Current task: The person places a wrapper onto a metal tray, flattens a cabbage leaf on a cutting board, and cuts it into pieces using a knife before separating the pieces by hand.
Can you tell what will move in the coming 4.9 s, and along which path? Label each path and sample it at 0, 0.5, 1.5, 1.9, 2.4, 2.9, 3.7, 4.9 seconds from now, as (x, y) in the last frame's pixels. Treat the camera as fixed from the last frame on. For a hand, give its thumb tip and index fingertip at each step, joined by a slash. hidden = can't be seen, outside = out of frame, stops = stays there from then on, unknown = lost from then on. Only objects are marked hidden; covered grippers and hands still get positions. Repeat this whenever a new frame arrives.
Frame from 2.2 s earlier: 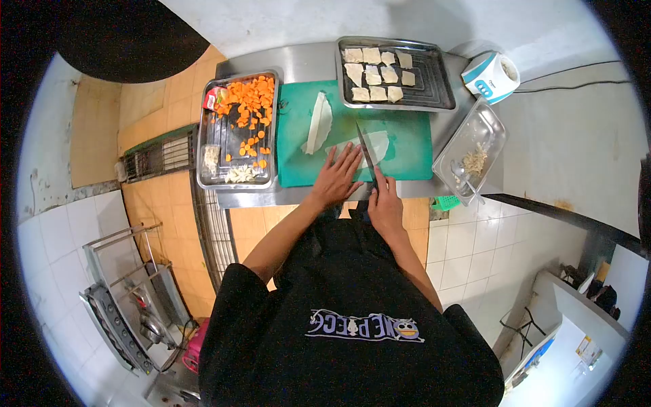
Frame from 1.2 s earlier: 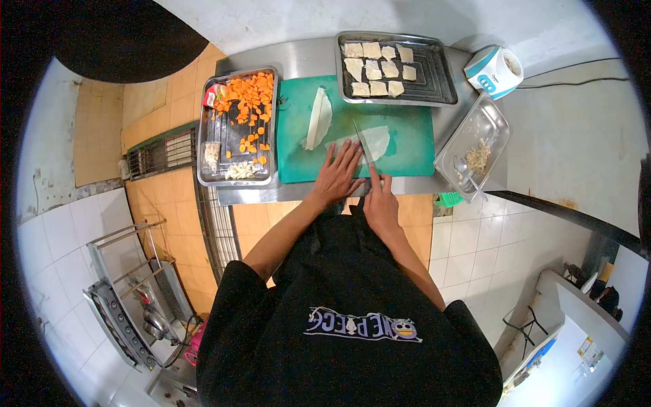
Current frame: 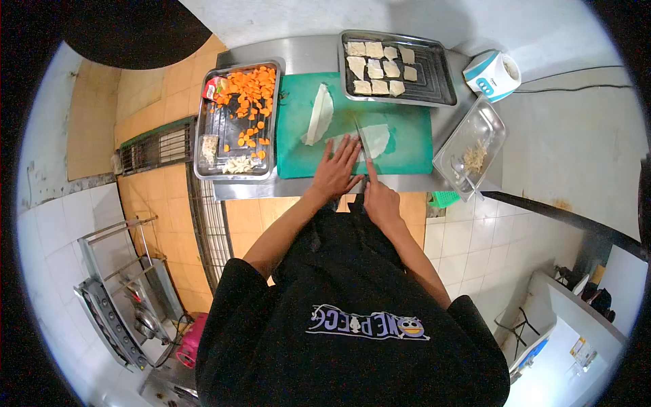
kitchen knife with black handle: (366, 155) (366, 152) (366, 152) (368, 160) (365, 149) (367, 150) (368, 165) (371, 170)
right hand: (366, 185)/(371, 158) (366, 184)/(371, 157) (369, 184)/(374, 157) (367, 186)/(373, 159) (366, 183)/(372, 155) (368, 182)/(373, 154) (373, 195)/(376, 167) (373, 200)/(377, 173)

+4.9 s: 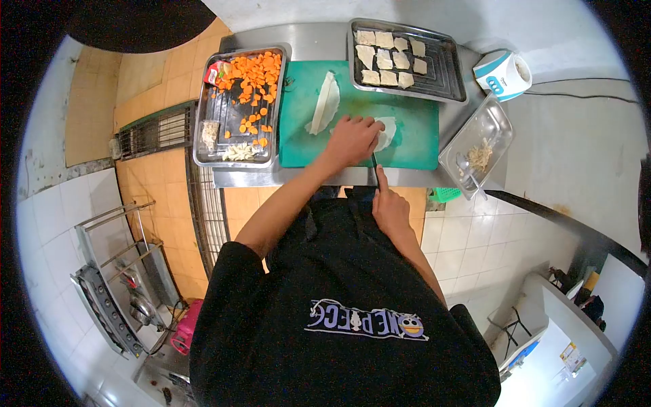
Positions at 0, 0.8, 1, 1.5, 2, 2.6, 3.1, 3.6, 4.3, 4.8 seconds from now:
kitchen knife with black handle: (375, 163) (374, 163) (374, 162) (375, 165) (378, 173) (385, 200) (415, 166) (423, 155) (420, 140) (414, 143)
triangular white wrapper piece: (353, 140) (353, 140) (353, 140) (353, 140) (353, 140) (353, 140) (352, 135) (367, 141) (356, 136) (332, 114)
left hand: (379, 140)/(381, 126) (377, 140)/(371, 148) (379, 139)/(371, 149) (380, 139)/(371, 149) (379, 140)/(371, 149) (375, 145)/(370, 151) (356, 137)/(351, 116) (353, 146)/(346, 134) (341, 138)/(339, 128) (326, 117)/(328, 106)
right hand: (376, 194)/(382, 166) (376, 194)/(382, 166) (376, 194)/(382, 166) (377, 199)/(382, 171) (383, 209)/(388, 179) (395, 230)/(398, 201) (416, 195)/(424, 172) (422, 182)/(430, 159) (419, 171)/(427, 148) (413, 173)/(421, 148)

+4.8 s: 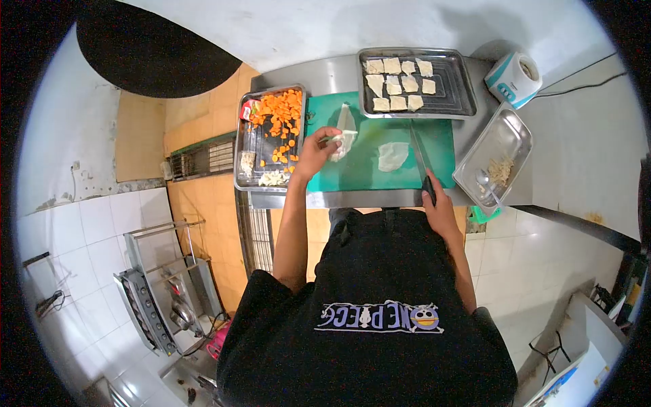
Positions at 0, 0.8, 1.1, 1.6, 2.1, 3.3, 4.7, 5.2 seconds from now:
kitchen knife with black handle: (422, 163) (435, 156) stops
triangular white wrapper piece: (343, 142) (324, 118) stops
long white wrapper strip: (346, 122) (346, 130) (349, 145) (350, 149) (363, 157) (362, 166) (352, 166) (351, 165)
left hand: (339, 146)/(340, 136) (345, 143)/(335, 140) (343, 148)/(343, 151) (355, 157)/(344, 151) (361, 164)/(361, 165) (354, 167)/(350, 158) (341, 162)/(344, 149) (334, 160)/(336, 147)
right hand: (424, 193)/(430, 167) (434, 186)/(444, 165) (427, 189)/(438, 167) (386, 191)/(383, 172) (358, 157)/(356, 159) (367, 152)/(363, 154) (367, 161)/(371, 155) (369, 160)/(372, 154)

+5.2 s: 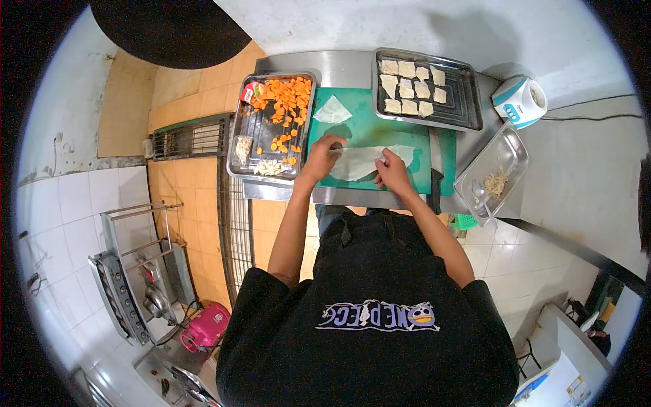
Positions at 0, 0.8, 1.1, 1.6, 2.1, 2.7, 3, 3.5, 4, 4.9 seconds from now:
left hand: (340, 156)/(344, 143) (332, 143)/(334, 132) (338, 150)/(336, 140) (333, 150)/(330, 144) (337, 160)/(342, 158) (342, 166)/(328, 143) (336, 170)/(331, 151) (353, 175)/(348, 152) (340, 147)/(350, 137) (362, 134)/(362, 126)
right hand: (375, 160)/(377, 154) (370, 162)/(378, 163) (371, 165)/(376, 161) (366, 171)/(369, 168) (359, 164)/(352, 164) (365, 175)/(367, 173) (362, 179)/(365, 180) (362, 183)/(368, 181) (362, 182)/(367, 181) (368, 173)/(374, 175)

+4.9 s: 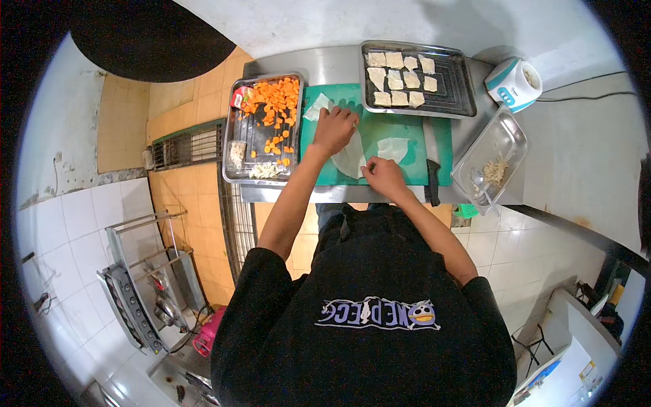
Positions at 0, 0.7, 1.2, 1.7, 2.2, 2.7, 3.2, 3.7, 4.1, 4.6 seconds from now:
kitchen knife with black handle: (431, 158) (431, 158) (431, 158) (429, 158) (421, 168) (380, 153) (364, 162) (366, 161) (365, 161) (374, 152)
left hand: (353, 129)/(353, 121) (350, 158)/(352, 147) (359, 162)/(361, 139) (362, 167)/(361, 138) (366, 165)/(360, 137) (366, 167)/(363, 135) (359, 160)/(365, 139) (353, 139)/(359, 132) (359, 144)/(355, 131) (365, 157)/(359, 132)
right hand: (362, 169)/(368, 170) (364, 171)/(375, 174) (412, 174)/(417, 163) (424, 182)/(424, 160) (420, 192)/(428, 182) (376, 176)/(386, 181) (370, 175)/(375, 167) (372, 174)/(377, 172) stops

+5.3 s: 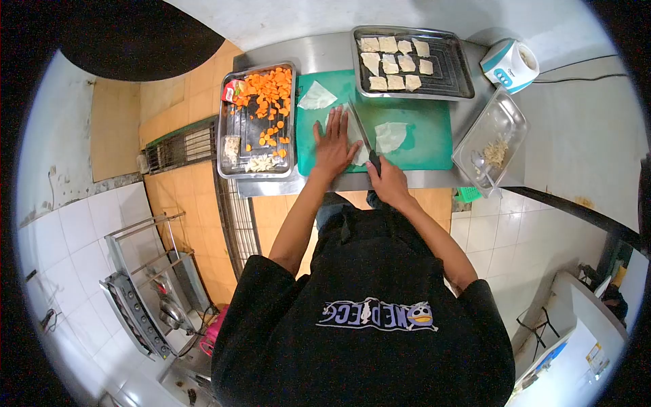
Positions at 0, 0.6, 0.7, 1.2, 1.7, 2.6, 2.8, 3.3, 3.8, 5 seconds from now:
left hand: (360, 140)/(344, 112) (332, 135)/(316, 123) (333, 137)/(322, 131) (334, 139)/(322, 127) (331, 134)/(320, 122) (341, 136)/(339, 121) (354, 142)/(350, 120) (353, 145)/(348, 114) (367, 152)/(351, 114) (372, 163)/(350, 111)
right hand: (368, 163)/(378, 163) (369, 163)/(376, 164) (370, 163)/(376, 164) (370, 163)/(376, 164) (370, 164)/(377, 163) (370, 164)/(376, 165) (371, 163)/(376, 163) (372, 163)/(378, 164) (375, 164)/(380, 165) (378, 182)/(388, 177)

